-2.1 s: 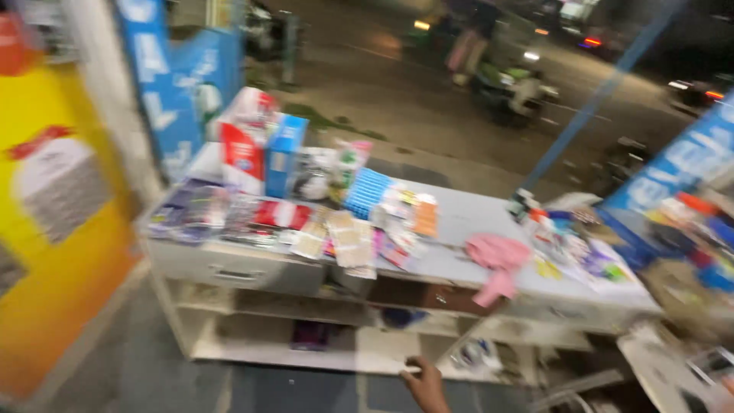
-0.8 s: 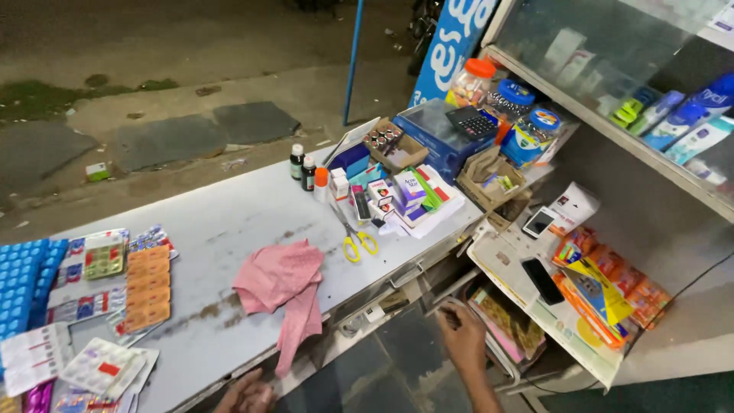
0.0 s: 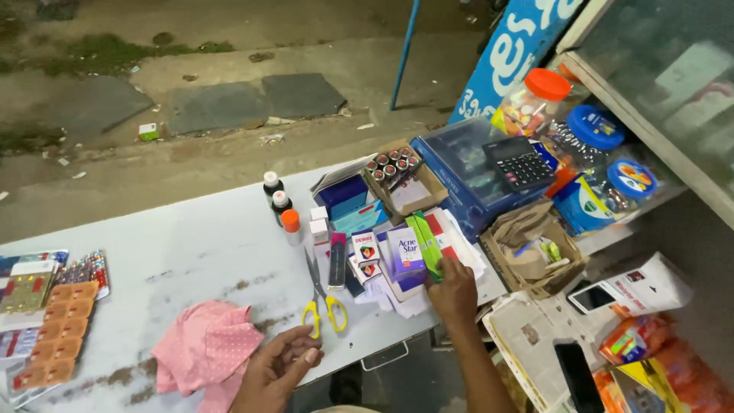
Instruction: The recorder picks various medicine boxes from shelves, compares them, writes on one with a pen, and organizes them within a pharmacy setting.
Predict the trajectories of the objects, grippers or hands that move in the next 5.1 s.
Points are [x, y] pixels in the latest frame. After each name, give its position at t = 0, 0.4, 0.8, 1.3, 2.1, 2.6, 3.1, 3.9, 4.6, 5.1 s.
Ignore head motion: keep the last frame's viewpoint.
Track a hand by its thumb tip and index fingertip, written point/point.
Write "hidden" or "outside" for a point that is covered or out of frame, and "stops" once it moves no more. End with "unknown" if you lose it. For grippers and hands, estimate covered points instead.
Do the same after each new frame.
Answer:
long green medicine box: [423, 244] [399, 242] [278, 270] [176, 301] [161, 322] [175, 350] [156, 349] [154, 314] [122, 309] [52, 314]
long green medicine box: [430, 241] [406, 236] [290, 256] [199, 269] [248, 265] [202, 288] [169, 292] [169, 300] [125, 299] [74, 294]
left hand: [310, 357]/[311, 333] [344, 287]/[330, 255] [277, 253]/[260, 235] [160, 289]/[163, 278] [169, 288]/[181, 277] [186, 284]/[212, 285] [185, 294]/[195, 269] [154, 287]/[158, 266] [123, 281]/[136, 261] [97, 279]/[84, 257]
right hand: [427, 276]/[440, 263] [428, 271]/[434, 261] [338, 288]/[338, 267] [267, 277]/[270, 256] [289, 259]/[283, 246] [266, 260]/[264, 248] [213, 268]/[217, 248] [193, 278]/[196, 271] [144, 277]/[152, 269] [133, 350]/[120, 325]

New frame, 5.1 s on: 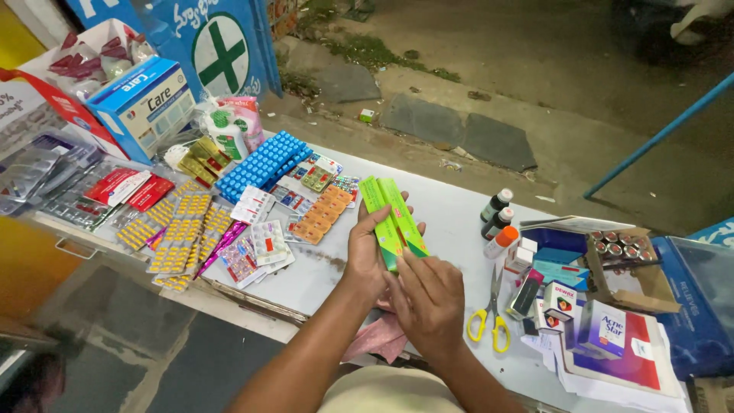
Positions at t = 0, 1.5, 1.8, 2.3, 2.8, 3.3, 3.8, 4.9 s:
long green medicine box: [380, 223] [344, 257] [332, 257] [334, 253] [337, 278] [292, 336] outside outside
long green medicine box: [403, 219] [359, 249] [348, 251] [348, 244] [352, 265] [308, 313] outside outside
left hand: [390, 210]/[382, 187] [333, 214]/[336, 210] [325, 210]/[334, 214] [329, 216]/[340, 218] [319, 240]/[332, 239] [265, 284]/[278, 275] outside outside
right hand: [392, 278]/[403, 257] [368, 296]/[362, 271] [372, 293]/[363, 277] [367, 295]/[349, 278] [378, 312]/[365, 300] [336, 365]/[326, 351] outside outside

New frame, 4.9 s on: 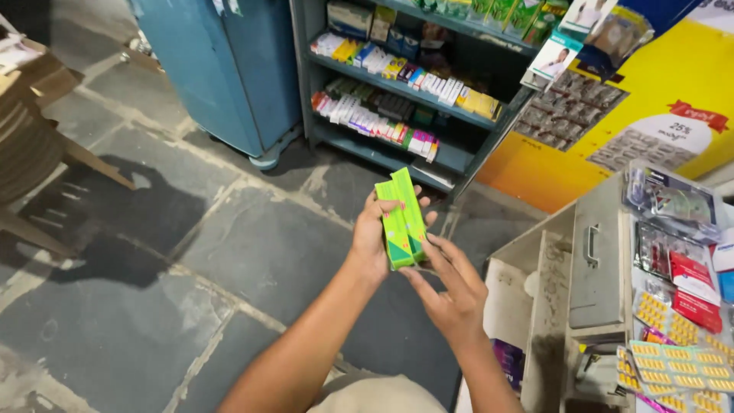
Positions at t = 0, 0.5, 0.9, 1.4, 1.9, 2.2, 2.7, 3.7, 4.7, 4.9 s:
long green medicine box: [392, 225] [400, 180] [417, 182] [427, 196] [415, 205] [414, 211] [423, 231] [383, 269] [424, 280] [424, 285]
long green medicine box: [411, 215] [420, 167] [432, 162] [446, 183] [430, 200] [426, 218] [418, 264] [396, 293] [450, 309] [452, 312]
left hand: [398, 205]/[397, 182] [415, 163]/[408, 137] [422, 163]/[417, 123] [439, 179]/[428, 130] [409, 161]/[412, 152] [403, 175]/[414, 185] [407, 226]/[424, 241] [416, 261]/[422, 233] [446, 232]/[467, 235] [446, 236]/[464, 237]
right hand: [406, 271]/[426, 241] [396, 229]/[419, 206] [408, 220]/[439, 204] [420, 228]/[459, 202] [416, 230]/[440, 206] [408, 233]/[431, 195] [439, 221]/[454, 201] [443, 249]/[442, 243] [499, 266]/[501, 255] [496, 265]/[492, 255]

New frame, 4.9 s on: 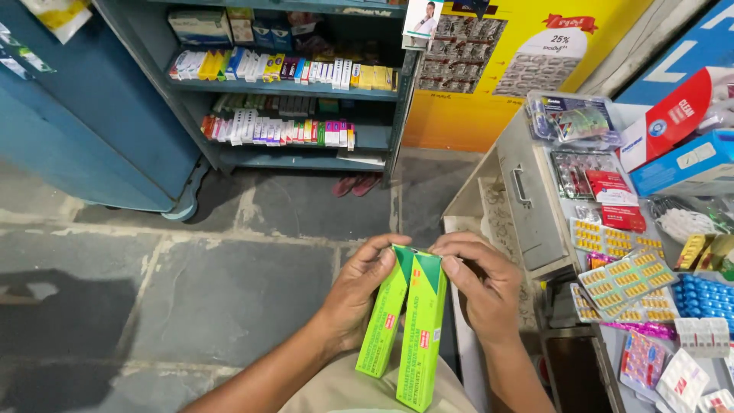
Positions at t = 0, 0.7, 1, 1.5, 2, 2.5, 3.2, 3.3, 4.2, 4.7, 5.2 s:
long green medicine box: [384, 312] [374, 323] [375, 330] [384, 323] [396, 337] [405, 322] [440, 303] [439, 256] [383, 227] [316, 219] [313, 244]
long green medicine box: [422, 330] [412, 336] [412, 339] [423, 337] [440, 341] [439, 341] [451, 331] [446, 287] [406, 218] [332, 217] [330, 232]
left hand: [387, 251]/[406, 243] [376, 255]/[394, 255] [383, 263]/[394, 262] [394, 273]/[401, 258] [440, 322]/[432, 272] [454, 310]/[429, 259] [471, 323]/[440, 249] [408, 281]/[401, 242] [363, 188]/[394, 183] [309, 186]/[308, 177] [316, 201]/[305, 187]
right hand: [446, 262]/[439, 253] [436, 263]/[428, 264] [426, 282]/[427, 272] [448, 276]/[442, 272] [467, 288]/[472, 285] [462, 280]/[473, 281] [474, 288]/[468, 259] [476, 274]/[473, 242] [406, 291]/[420, 244] [340, 277]/[347, 237] [354, 298]/[346, 246]

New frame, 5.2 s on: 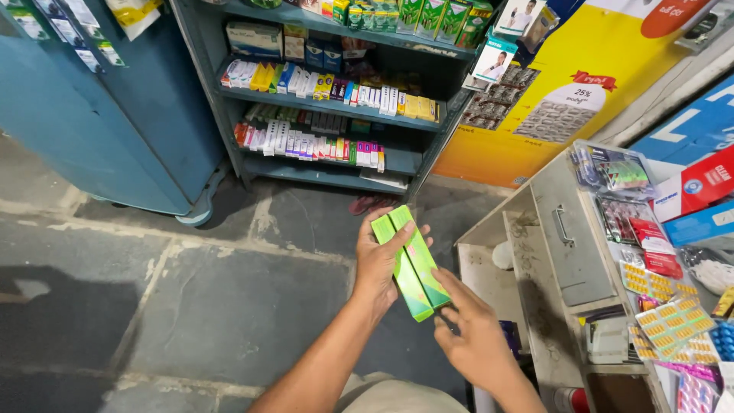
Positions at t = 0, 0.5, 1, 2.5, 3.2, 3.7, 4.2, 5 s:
long green medicine box: [401, 267] [434, 281] [472, 289] [417, 185] [420, 167] [402, 171] [390, 161] [389, 159]
long green medicine box: [421, 257] [458, 266] [491, 283] [421, 167] [429, 164] [406, 171] [396, 163] [397, 160]
left hand: [411, 226]/[393, 210] [442, 230]/[436, 223] [478, 246]/[468, 244] [412, 169]/[402, 164] [425, 159]/[412, 147] [406, 178]/[400, 172] [393, 172]/[391, 174] [388, 181]/[386, 171]
right hand: [442, 324]/[438, 271] [478, 317]/[478, 283] [527, 342]/[537, 304] [422, 201]/[429, 183] [429, 185]/[437, 166] [400, 188]/[410, 177] [395, 177]/[403, 169] [398, 174]/[402, 171]

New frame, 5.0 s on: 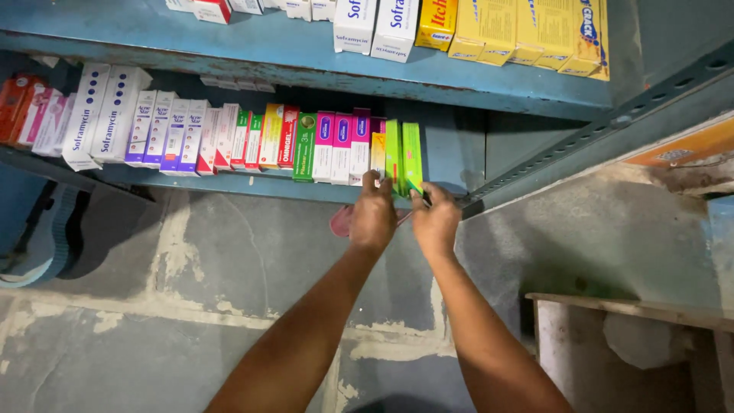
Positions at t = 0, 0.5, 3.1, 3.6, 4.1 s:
right hand: [413, 193]/[423, 184] [411, 190]/[412, 173] unknown

